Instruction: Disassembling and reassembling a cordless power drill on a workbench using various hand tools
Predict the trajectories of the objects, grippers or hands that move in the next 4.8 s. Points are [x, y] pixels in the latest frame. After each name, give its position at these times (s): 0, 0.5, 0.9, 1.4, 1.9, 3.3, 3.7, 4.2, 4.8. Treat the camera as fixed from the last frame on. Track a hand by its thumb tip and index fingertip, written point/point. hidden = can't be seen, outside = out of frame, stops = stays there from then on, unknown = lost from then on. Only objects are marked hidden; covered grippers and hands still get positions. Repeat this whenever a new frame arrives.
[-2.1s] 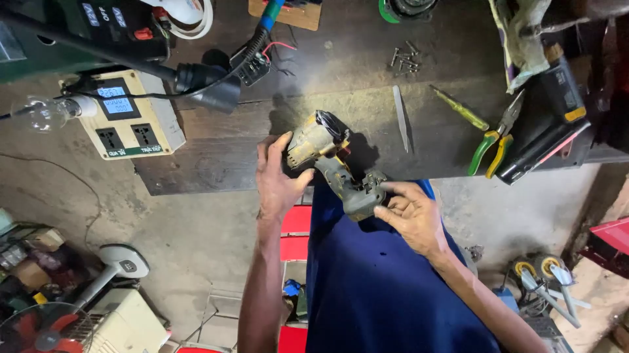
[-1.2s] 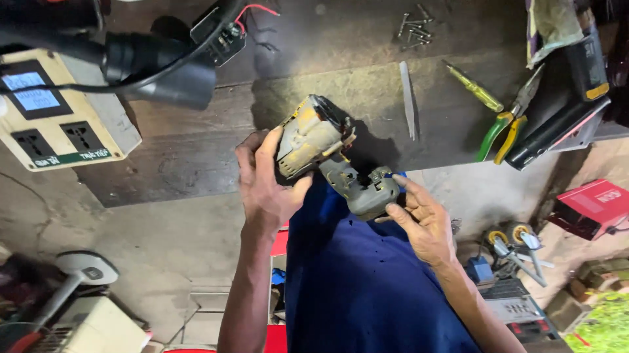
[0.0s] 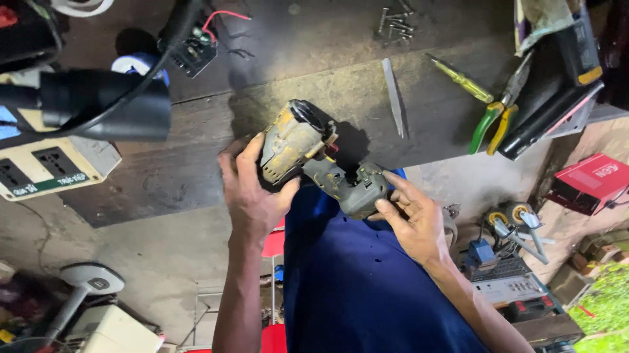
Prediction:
worn yellow and grey cordless drill: [319, 167] [331, 161] [331, 161] [332, 172] [327, 171] [325, 170] [318, 171] [306, 168] [311, 167]
left hand: [295, 171]/[260, 134] [317, 180]/[279, 132] [376, 220]/[406, 179] [358, 209]/[392, 177] [353, 211]/[388, 178] [360, 207]/[393, 177] [353, 207]/[380, 172] [334, 209]/[360, 167] [340, 208]/[370, 171]
right hand: [379, 203]/[383, 172] [372, 219]/[385, 196] [359, 217]/[373, 177] [366, 194]/[354, 188] [367, 192]/[354, 191] [360, 183]/[354, 185] [357, 184]/[353, 186] stops

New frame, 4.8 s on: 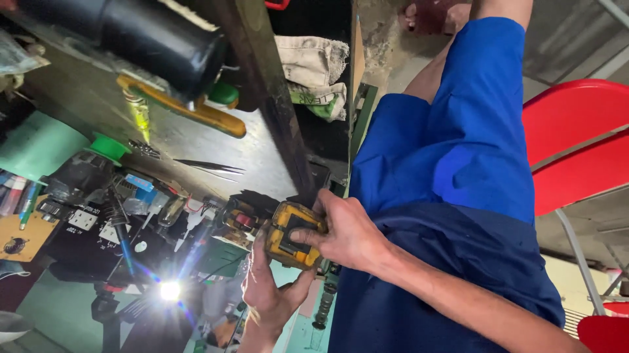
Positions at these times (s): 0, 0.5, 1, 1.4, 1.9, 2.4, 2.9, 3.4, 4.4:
worn yellow and grey cordless drill: [275, 232] [275, 232] [275, 234] [277, 236] [279, 237] [276, 236] [234, 259] [259, 251] [224, 284]
left hand: [313, 259]/[260, 239] [315, 257]/[258, 239] [311, 264]/[257, 243] [309, 261]/[259, 242] [307, 262]/[262, 240] [313, 258]/[264, 240] [305, 290]/[236, 282] [305, 226]/[303, 215] [242, 258]/[254, 265]
right hand: [292, 237]/[319, 223] [289, 237]/[313, 224] [287, 238]/[312, 225] [292, 237]/[318, 227] [293, 235]/[320, 227] [292, 242]/[319, 224] [289, 268]/[315, 219] [298, 258]/[311, 222] [305, 285]/[306, 266]

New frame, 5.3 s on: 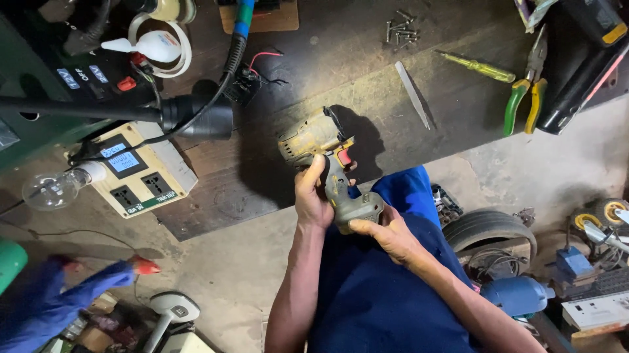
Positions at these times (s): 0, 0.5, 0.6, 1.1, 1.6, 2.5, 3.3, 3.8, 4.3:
worn yellow and grey cordless drill: [331, 169] [330, 169] [331, 168] [328, 159] [328, 158] [323, 189] [317, 179] [323, 166] [324, 150]
left hand: [323, 151]/[336, 156] [335, 162]/[335, 181] [336, 161]/[335, 178] [326, 168]/[329, 180] [325, 168]/[331, 179] [307, 175]/[336, 172] [309, 175]/[326, 159] [308, 162]/[330, 162] [339, 148]/[329, 171]
right hand: [342, 222]/[351, 210] [344, 226]/[352, 211] [353, 222]/[359, 200] [333, 177]/[351, 176] [332, 174]/[351, 163] [373, 184]/[370, 174] [348, 243]/[380, 187] [355, 227]/[368, 181] [343, 192]/[353, 148]

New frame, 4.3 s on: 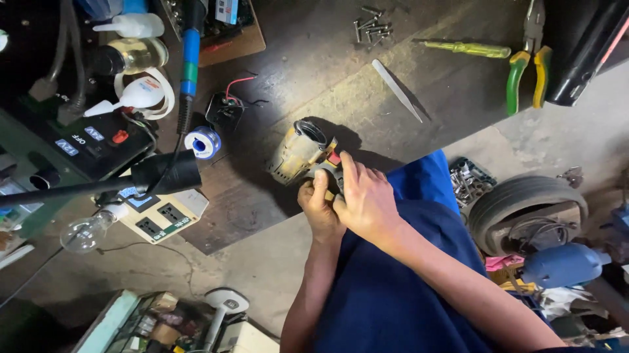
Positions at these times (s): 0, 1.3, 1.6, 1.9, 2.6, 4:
left hand: [324, 161]/[319, 184] [325, 163]/[316, 158] [324, 164]/[319, 163] [323, 171]/[322, 184] [325, 168]/[321, 166] [321, 167]/[313, 158]
right hand: [341, 198]/[344, 154] [330, 193]/[342, 160] [329, 158]/[335, 142] [320, 162]/[338, 135] [335, 196]/[341, 140] [320, 164]/[332, 131]

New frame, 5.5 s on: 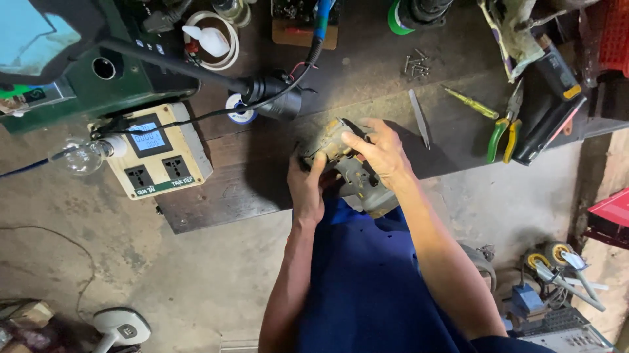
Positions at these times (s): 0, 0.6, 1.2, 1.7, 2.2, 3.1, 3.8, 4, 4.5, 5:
worn yellow and grey cordless drill: [346, 165] [382, 191] [411, 176] [363, 178] [376, 163] [364, 174] [360, 175] [359, 169] [354, 177] [354, 177]
black and yellow electric screwdriver: [558, 93] [558, 93] [558, 93] [558, 93] [570, 93] [614, 173] [464, 202] [449, 213] [450, 199] [446, 204]
left hand: [323, 151]/[305, 139] [382, 221]/[360, 168] [429, 190]/[403, 148] [346, 149]/[338, 146] [346, 134]/[330, 131] [332, 154]/[325, 145] [338, 141]/[319, 147] [339, 139]/[318, 150] [380, 183]/[387, 165] [392, 187]/[401, 166]
right hand: [344, 135]/[363, 123] [386, 223]/[394, 170] [422, 169]/[404, 155] [356, 175]/[370, 148] [558, 119]/[587, 120] outside/[611, 203] [485, 223]/[488, 190] [467, 239]/[470, 200] [464, 223]/[476, 188] [456, 223]/[468, 191]

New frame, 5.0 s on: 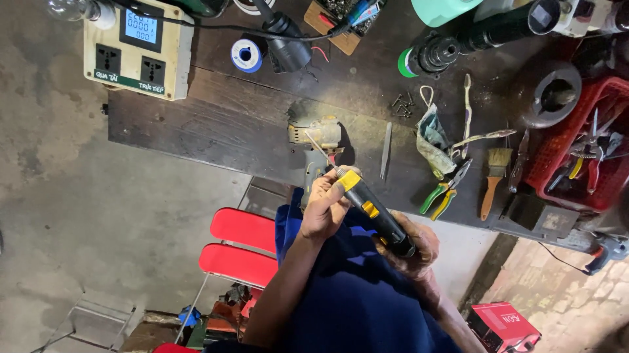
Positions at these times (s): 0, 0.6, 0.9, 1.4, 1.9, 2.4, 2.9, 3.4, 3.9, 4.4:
worn yellow and grey cordless drill: [316, 155] [316, 155] [316, 155] [311, 154] [307, 157] [303, 154] [305, 154] stops
black and yellow electric screwdriver: [375, 213] [376, 211] [376, 208] [382, 201] [366, 194] [368, 186] [384, 184] [387, 185] [394, 185] [362, 188]
left hand: [339, 182]/[354, 171] [338, 180]/[355, 168] [340, 178]/[357, 167] [316, 157]/[305, 160] [317, 154]/[312, 163] [318, 154]/[319, 160] [317, 154]/[319, 147] stops
right hand: [375, 238]/[396, 212] [373, 237]/[394, 212] [377, 236]/[395, 209] [394, 235]/[405, 201] [386, 227]/[394, 188] [395, 217]/[393, 174] [407, 215]/[407, 175] [409, 216]/[411, 177] [415, 215]/[418, 176] [383, 229]/[387, 179]

